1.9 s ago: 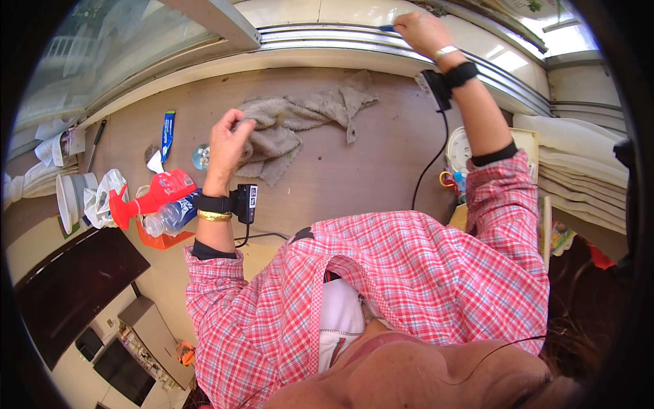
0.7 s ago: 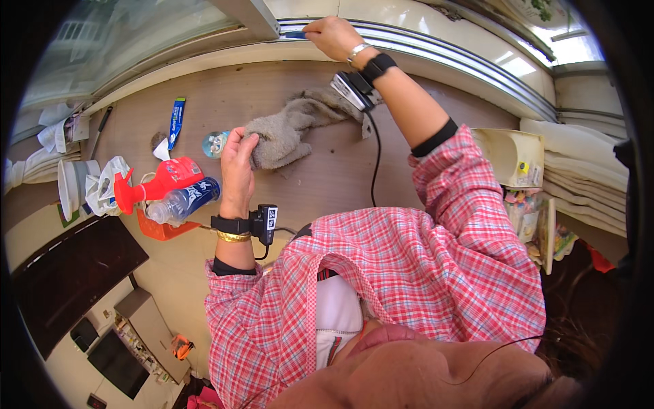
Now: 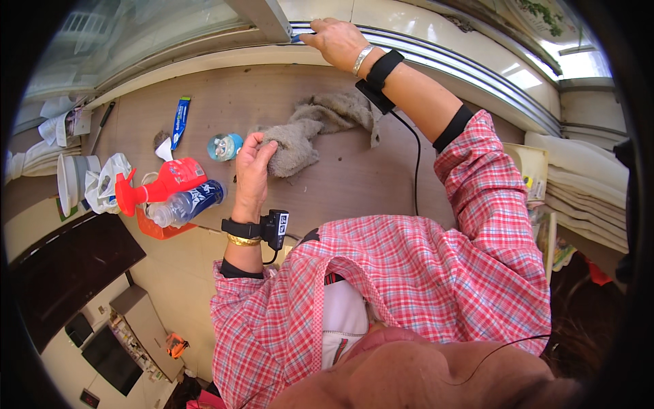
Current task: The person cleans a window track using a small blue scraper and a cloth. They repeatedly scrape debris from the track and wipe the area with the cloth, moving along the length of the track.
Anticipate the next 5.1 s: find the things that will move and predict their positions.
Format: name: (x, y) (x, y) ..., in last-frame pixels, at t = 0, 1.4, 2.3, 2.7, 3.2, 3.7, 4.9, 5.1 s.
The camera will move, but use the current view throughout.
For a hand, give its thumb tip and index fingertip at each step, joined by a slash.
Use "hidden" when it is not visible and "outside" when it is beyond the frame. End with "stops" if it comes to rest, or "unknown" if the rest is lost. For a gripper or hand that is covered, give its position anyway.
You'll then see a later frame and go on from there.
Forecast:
small blue scraper: (296, 39) (368, 46) (303, 62) (393, 49) (314, 42) (286, 57) (551, 122) (559, 135)
grey cloth rag: (305, 131) (342, 111) (342, 111) (342, 111) (342, 111) (342, 111) (334, 116) (338, 117)
left hand: (272, 142)/(272, 136) (301, 47)/(296, 43) (283, 65)/(282, 62) (295, 65)/(280, 70) (298, 48)/(297, 40) (284, 75)/(279, 78) (268, 147)/(266, 132) (265, 148)/(266, 132)
right hand: (316, 41)/(308, 39) (385, 41)/(385, 43) (322, 65)/(322, 68) (405, 44)/(407, 45) (328, 35)/(333, 37) (306, 52)/(307, 53) (560, 125)/(557, 125) (567, 139)/(565, 139)

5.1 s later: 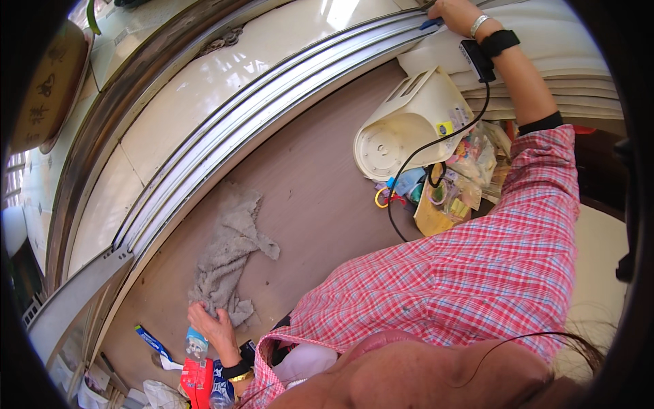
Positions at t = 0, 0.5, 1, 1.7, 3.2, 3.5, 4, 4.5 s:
small blue scraper: (431, 22) (442, 25) (428, 28) (401, 40) (370, 129) (373, 110) hidden hidden
grey cloth rag: (229, 256) (230, 253) (230, 255) (229, 268) (315, 329) (374, 229) (381, 105) (280, 148)
left hand: (216, 312)/(203, 304) (216, 313)/(203, 303) (217, 311)/(203, 302) (211, 305)/(201, 307) (242, 184)/(238, 167) (336, 117)/(351, 84) (381, 37)/(374, 33) (419, 67)/(430, 57)
right hand: (443, 19)/(440, 20) (450, 18)/(453, 23) (443, 25)/(438, 25) (417, 33)/(417, 32) (408, 152)/(399, 118) (394, 120)/(373, 94) (445, 29)/(437, 14) (448, 11)/(447, 12)

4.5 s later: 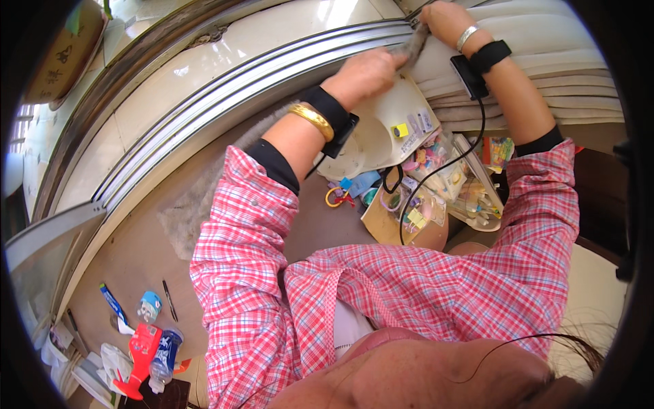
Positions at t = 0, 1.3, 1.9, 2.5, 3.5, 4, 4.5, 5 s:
grey cloth rag: (250, 138) (198, 217) (333, 92) (242, 158) (407, 53) (412, 57) (402, 61) (346, 87)
left hand: (387, 72)/(402, 63) (387, 74)/(407, 69) (300, 108)/(322, 95) (232, 198)/(241, 162) (379, 81)/(413, 71) (374, 83)/(404, 73) (374, 78)/(396, 70) (319, 98)/(344, 86)
right hand: (431, 21)/(431, 23) (433, 47)/(436, 50) (371, 54)/(373, 54) (280, 73)/(258, 71) (433, 30)/(429, 30) (440, 37)/(440, 39) (425, 38)/(425, 40) (385, 56)/(385, 57)

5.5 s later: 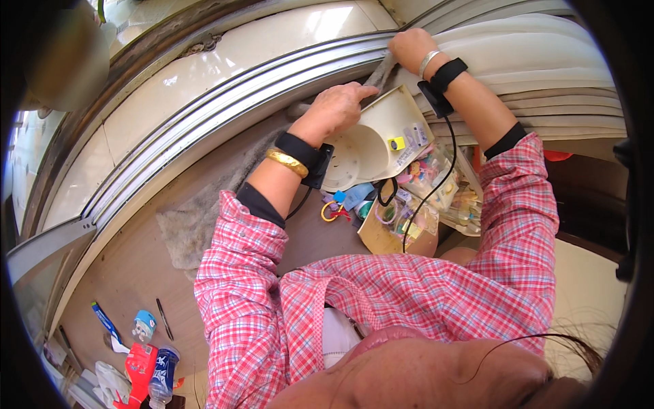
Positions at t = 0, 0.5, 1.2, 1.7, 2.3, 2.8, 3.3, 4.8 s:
grey cloth rag: (240, 169) (333, 103) (200, 223) (319, 108) (191, 223) (353, 79) (186, 223) (227, 200)
left hand: (354, 101)/(373, 89) (303, 137)/(328, 112) (363, 94)/(390, 81) (289, 127)/(315, 117) (371, 96)/(391, 81) (322, 106)/(349, 91) (365, 94)/(388, 82) (196, 232)/(209, 197)
right hand: (399, 51)/(399, 52) (379, 56)/(378, 57) (419, 46)/(418, 48) (351, 61)/(352, 63) (411, 34)/(411, 36) (394, 41)/(387, 41) (417, 44)/(417, 47) (243, 105)/(238, 106)

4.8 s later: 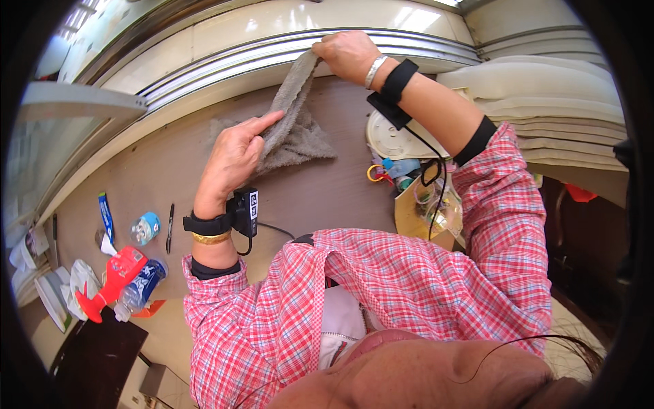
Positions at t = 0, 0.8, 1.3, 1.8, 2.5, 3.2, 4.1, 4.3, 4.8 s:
small blue scraper: hidden hidden hidden hidden hidden hidden (119, 133) (175, 100) hidden
grey cloth rag: (289, 125) (238, 154) (223, 159) (218, 156) (184, 177) (182, 174) (141, 184) (180, 174) (199, 162)
left hand: (253, 138)/(278, 111) (193, 171)/(201, 141) (175, 178)/(181, 149) (175, 150)/(180, 138) (123, 173)/(126, 162) (116, 170)/(119, 160) (78, 198)/(77, 185) (141, 178)/(141, 171) (159, 146)/(162, 145)
right hand: (330, 55)/(325, 55) (228, 75)/(228, 75) (213, 86)/(212, 78) (216, 74)/(216, 71) (165, 112)/(167, 111) (163, 113)/(164, 110) (122, 132)/(123, 123) (175, 100)/(171, 94) (171, 99)/(172, 97)

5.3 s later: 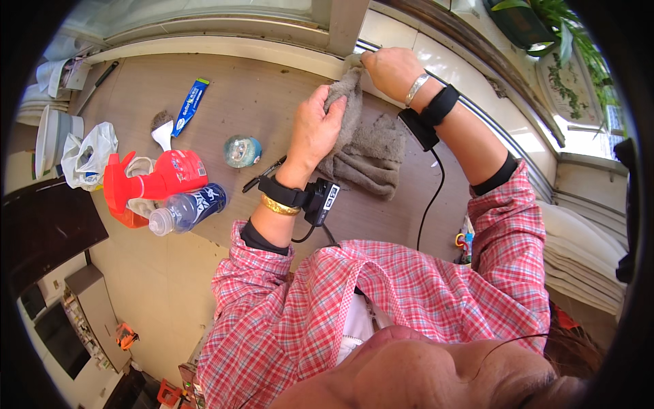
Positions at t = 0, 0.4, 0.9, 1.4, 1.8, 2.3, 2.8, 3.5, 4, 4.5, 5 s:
small blue scraper: hidden hidden (366, 65) (367, 64) (365, 66) hidden hidden (399, 80) (388, 73) hidden hidden
grey cloth rag: (360, 138) (345, 136) (367, 146) (362, 143) (364, 144) (355, 142) (325, 142) (372, 149) (376, 148) (361, 147) (353, 146)
left hand: (342, 97)/(339, 93) (311, 90)/(313, 87) (360, 112)/(357, 91) (342, 108)/(342, 91) (351, 109)/(350, 93) (331, 99)/(331, 86) (271, 71)/(275, 62) (371, 114)/(358, 120) (363, 120)/(375, 105) (335, 104)/(343, 89) (317, 95)/(324, 81)
right hand: (374, 66)/(372, 65) (364, 71)/(363, 66) (378, 68)/(378, 67) (380, 66)/(382, 69) (383, 71)/(381, 70) (359, 63)/(359, 62) (284, 53)/(282, 52) (410, 87)/(411, 86) (401, 75)/(400, 76) (351, 62)/(351, 62) (350, 67)/(353, 63)

